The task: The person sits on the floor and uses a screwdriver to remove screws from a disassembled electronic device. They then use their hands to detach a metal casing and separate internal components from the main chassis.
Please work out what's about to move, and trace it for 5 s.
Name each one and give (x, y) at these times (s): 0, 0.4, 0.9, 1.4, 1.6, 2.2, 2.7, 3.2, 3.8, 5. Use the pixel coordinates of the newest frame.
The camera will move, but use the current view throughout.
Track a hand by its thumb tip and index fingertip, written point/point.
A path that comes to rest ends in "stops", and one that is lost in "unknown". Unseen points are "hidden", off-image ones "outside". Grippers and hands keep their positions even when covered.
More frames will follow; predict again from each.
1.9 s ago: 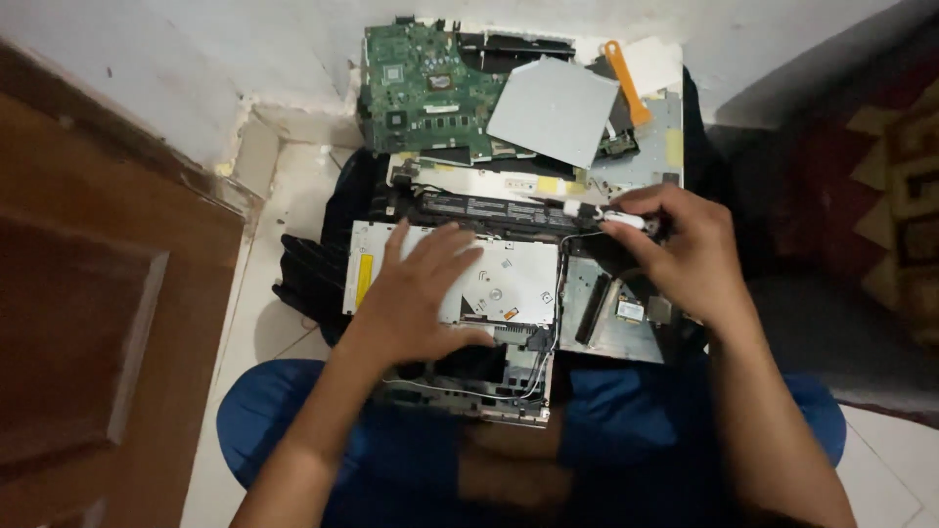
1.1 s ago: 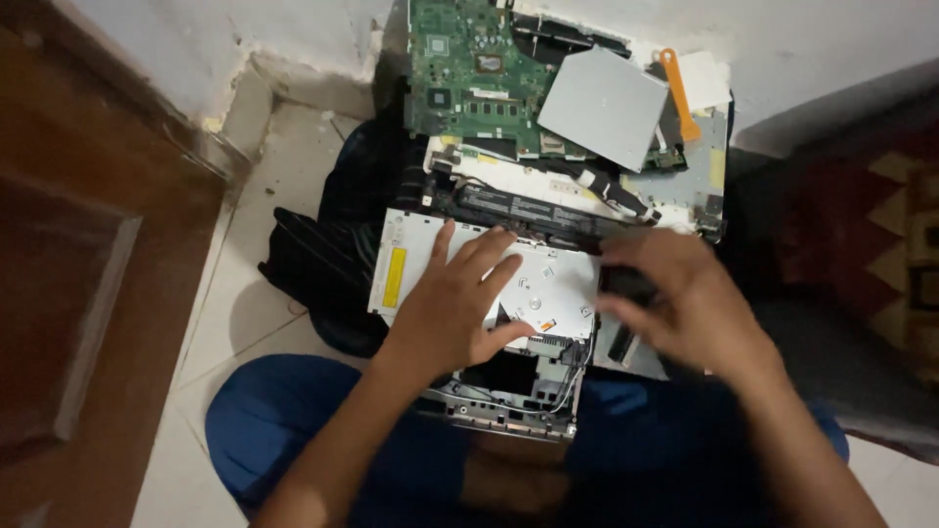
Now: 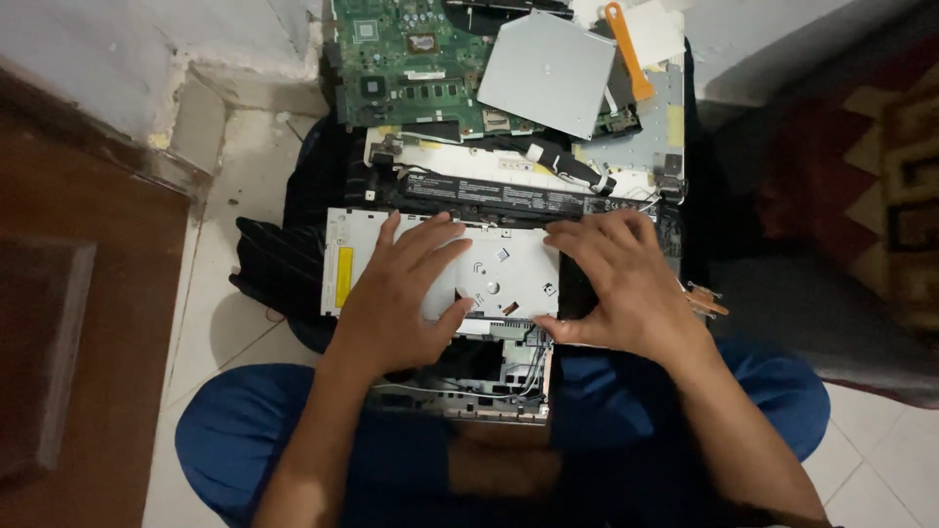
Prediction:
perforated silver metal cover plate: (509, 273) (509, 272) (513, 271) (512, 270) (514, 270) (511, 270) (507, 277) (514, 295) (517, 296) (510, 286)
left hand: (472, 306)/(470, 246) (466, 303)/(465, 242) (460, 286)/(465, 242) (461, 287)/(465, 237) (464, 286)/(463, 235) (459, 296)/(466, 221) (448, 291)/(467, 221) (471, 263)/(466, 220) (469, 259)/(466, 220) (440, 234)/(468, 212)
right hand: (536, 324)/(541, 239) (545, 320)/(547, 240) (547, 323)/(551, 237) (537, 326)/(539, 232) (535, 323)/(540, 232) (538, 326)/(532, 232) (512, 327)/(519, 222) (518, 342)/(535, 247) (519, 345)/(544, 252) (512, 329)/(533, 238)

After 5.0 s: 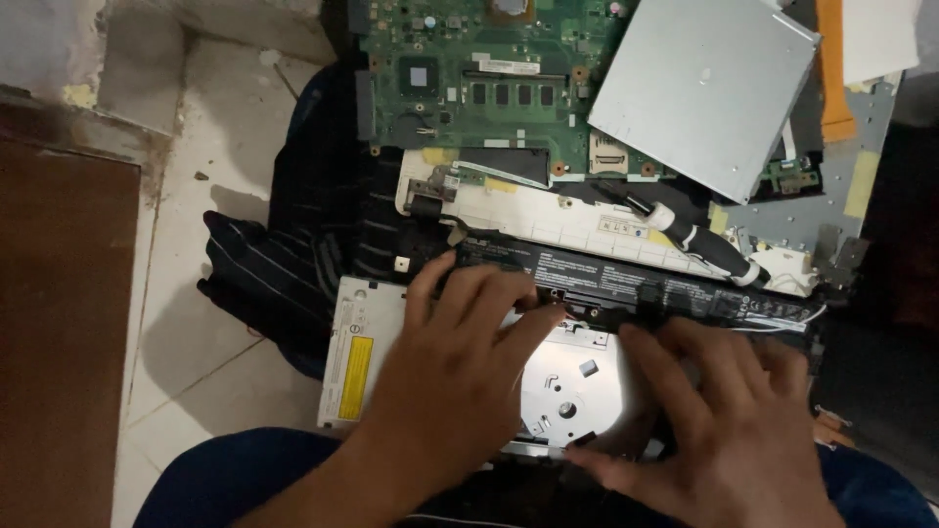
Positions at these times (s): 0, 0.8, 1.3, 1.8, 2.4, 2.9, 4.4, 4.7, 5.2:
perforated silver metal cover plate: (581, 386) (600, 398) (602, 399) (606, 401) (600, 403) (621, 391) (639, 360) (646, 347) (642, 344)
left hand: (507, 340)/(553, 315) (522, 336)/(552, 317) (517, 367)/(554, 321) (513, 379)/(555, 322) (510, 387)/(549, 323) (550, 391)/(551, 320) (567, 395)/(550, 319) stops
right hand: (581, 456)/(626, 333) (606, 475)/(632, 331) (609, 483)/(636, 331) (617, 487)/(637, 329) (586, 473)/(608, 359) (647, 453)/(625, 396) (693, 396)/(690, 375) (684, 358)/(700, 358) (690, 362)/(696, 352)

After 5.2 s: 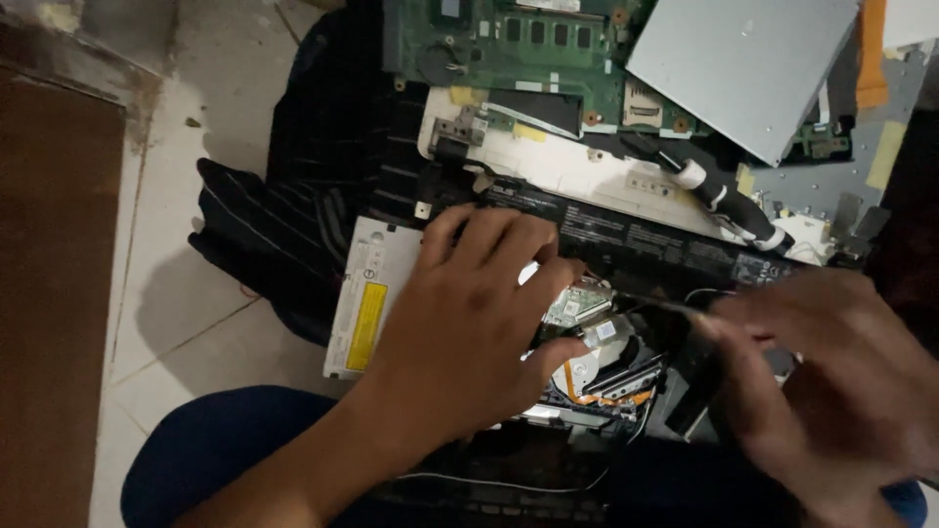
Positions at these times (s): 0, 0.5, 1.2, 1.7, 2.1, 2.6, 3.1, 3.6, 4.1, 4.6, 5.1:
perforated silver metal cover plate: (663, 305) (655, 338) (646, 352) (669, 293) (681, 270) (679, 297) (652, 351) (640, 368) (676, 435) (679, 443) (688, 460)
left hand: (580, 356)/(567, 280) (577, 356)/(572, 274) (576, 358)/(574, 280) (583, 360)/(573, 275) (595, 355)/(581, 267) (588, 299)/(589, 279) (563, 289)/(579, 286) (558, 305)/(590, 287) (555, 323)/(591, 307) (563, 328)/(587, 324) (622, 417)/(632, 397)
right hand: (713, 323)/(720, 313) (703, 410)/(692, 398) (678, 428)/(671, 412) (736, 307)/(741, 315) (725, 269)/(781, 246) (723, 299)/(724, 294) (683, 411)/(673, 392) (643, 413)/(621, 394) (704, 518)/(658, 459) (688, 519)/(662, 465) (744, 520)/(697, 461)

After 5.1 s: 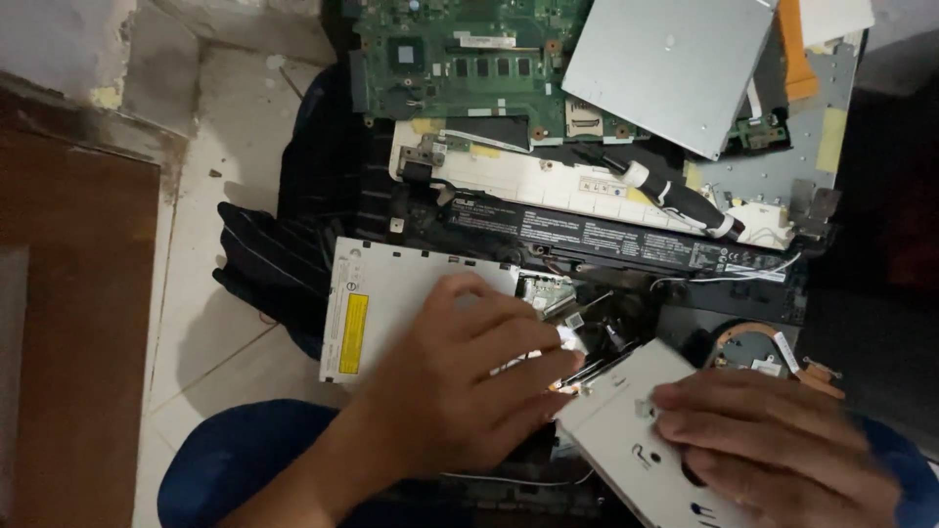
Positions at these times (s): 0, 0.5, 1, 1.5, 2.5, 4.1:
perforated silver metal cover plate: (653, 433) (664, 394) (642, 393) (630, 462) (609, 451) (840, 330)
left hand: (567, 384)/(575, 365) (583, 423)/(571, 400) (565, 396)/(536, 400) (560, 424)/(538, 420) (535, 386)/(544, 384) (523, 375)/(524, 377)
right hand: (709, 487)/(660, 433) (663, 398)/(686, 381) (648, 393)/(670, 388) (663, 474)/(647, 455) (623, 465)/(618, 436) (855, 359)/(844, 345)

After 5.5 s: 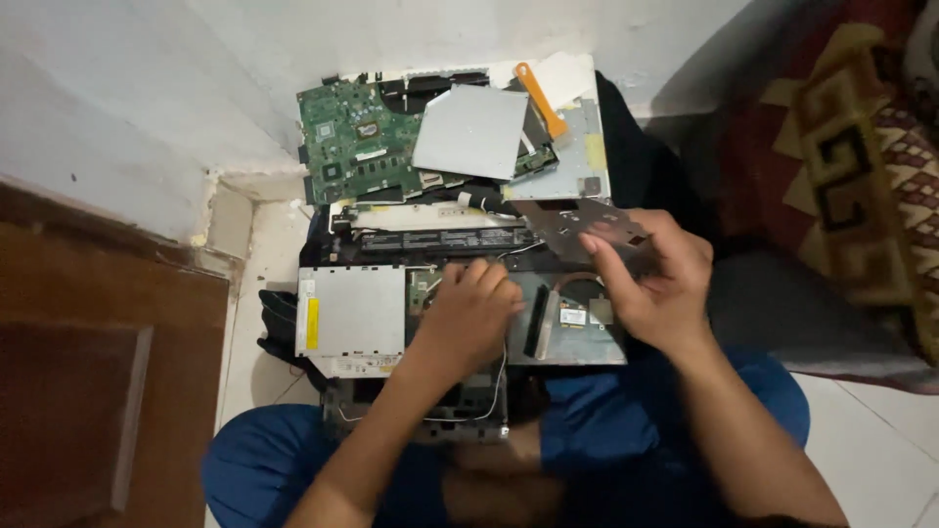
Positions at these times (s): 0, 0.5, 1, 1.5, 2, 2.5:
perforated silver metal cover plate: (587, 235) (598, 235) (477, 302) (445, 326) (439, 342) (442, 343)
left hand: (522, 306)/(507, 304) (478, 262)/(488, 265) (439, 293)/(445, 303) (399, 310)/(414, 299) (399, 319)/(416, 308) (402, 323)/(412, 309)
right hand: (588, 235)/(604, 227) (600, 238)/(611, 235) (498, 345)/(478, 300) (506, 302)/(505, 279) (495, 319)/(489, 298) (502, 321)/(500, 302)

